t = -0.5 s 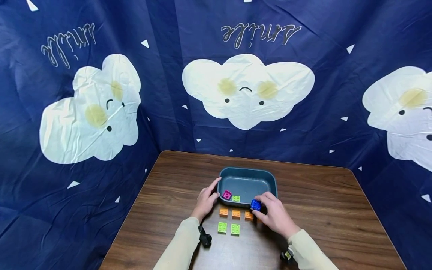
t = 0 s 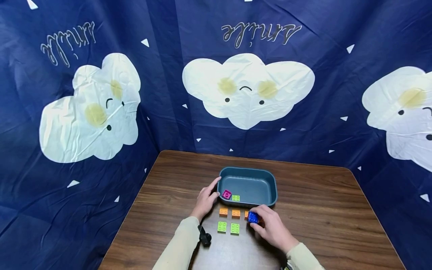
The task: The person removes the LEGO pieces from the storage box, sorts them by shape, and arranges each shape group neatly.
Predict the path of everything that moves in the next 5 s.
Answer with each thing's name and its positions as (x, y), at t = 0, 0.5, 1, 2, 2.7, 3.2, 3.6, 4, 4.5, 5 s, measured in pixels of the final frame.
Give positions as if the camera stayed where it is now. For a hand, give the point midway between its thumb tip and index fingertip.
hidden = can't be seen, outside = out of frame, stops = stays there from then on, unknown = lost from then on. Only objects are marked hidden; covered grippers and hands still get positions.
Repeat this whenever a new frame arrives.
blue square LEGO brick: (253, 218) (250, 228) stops
right hand: (245, 220) (242, 231) (242, 233) (242, 232) (242, 233) (242, 232) (242, 232) (242, 232) (242, 232) (246, 223)

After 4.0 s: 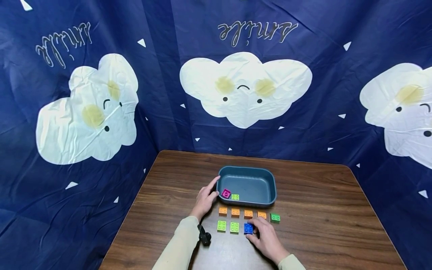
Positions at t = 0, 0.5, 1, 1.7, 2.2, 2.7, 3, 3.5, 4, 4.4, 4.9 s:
lime green square LEGO brick: (235, 197) (235, 197) (235, 197) (235, 197) (235, 197) (235, 197) (237, 197) (241, 194) (244, 190) (249, 190) (257, 196)
right hand: (241, 231) (242, 231) (246, 222) (238, 191) (231, 192) (228, 198) (231, 198) (234, 198) (236, 192) (240, 191) (248, 198)

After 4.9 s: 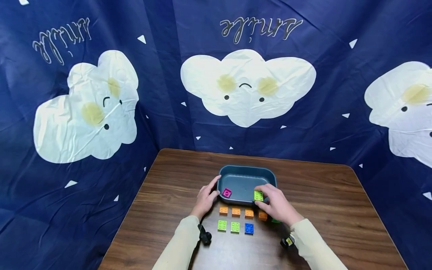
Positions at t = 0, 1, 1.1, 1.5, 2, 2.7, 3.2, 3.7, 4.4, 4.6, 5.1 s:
lime green square LEGO brick: (259, 196) (263, 228) stops
right hand: (249, 198) (256, 230) (255, 231) (256, 232) (256, 232) (256, 232) (256, 232) (256, 232) (258, 229) (259, 223) (250, 205)

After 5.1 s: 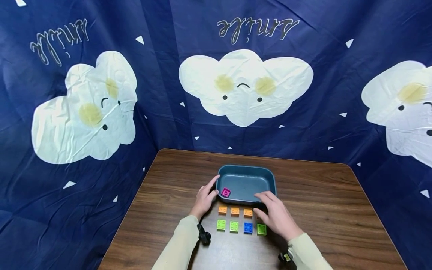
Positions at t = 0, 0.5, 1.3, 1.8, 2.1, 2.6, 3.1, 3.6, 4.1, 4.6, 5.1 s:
magenta square LEGO brick: (226, 193) (226, 193) (226, 193) (225, 192) (227, 192) (228, 193) (230, 190) (236, 187) (241, 188) (249, 188) (252, 192)
right hand: (248, 204) (232, 191) (220, 190) (220, 193) (223, 195) (224, 196) (224, 193) (229, 189) (234, 191) (241, 192) (244, 193)

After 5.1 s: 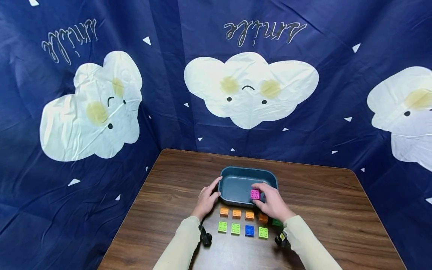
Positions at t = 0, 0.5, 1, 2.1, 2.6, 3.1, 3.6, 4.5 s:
magenta square LEGO brick: (255, 194) (263, 201) (270, 212) (281, 233) (278, 234) stops
right hand: (246, 195) (253, 202) (262, 213) (274, 234) (272, 236) stops

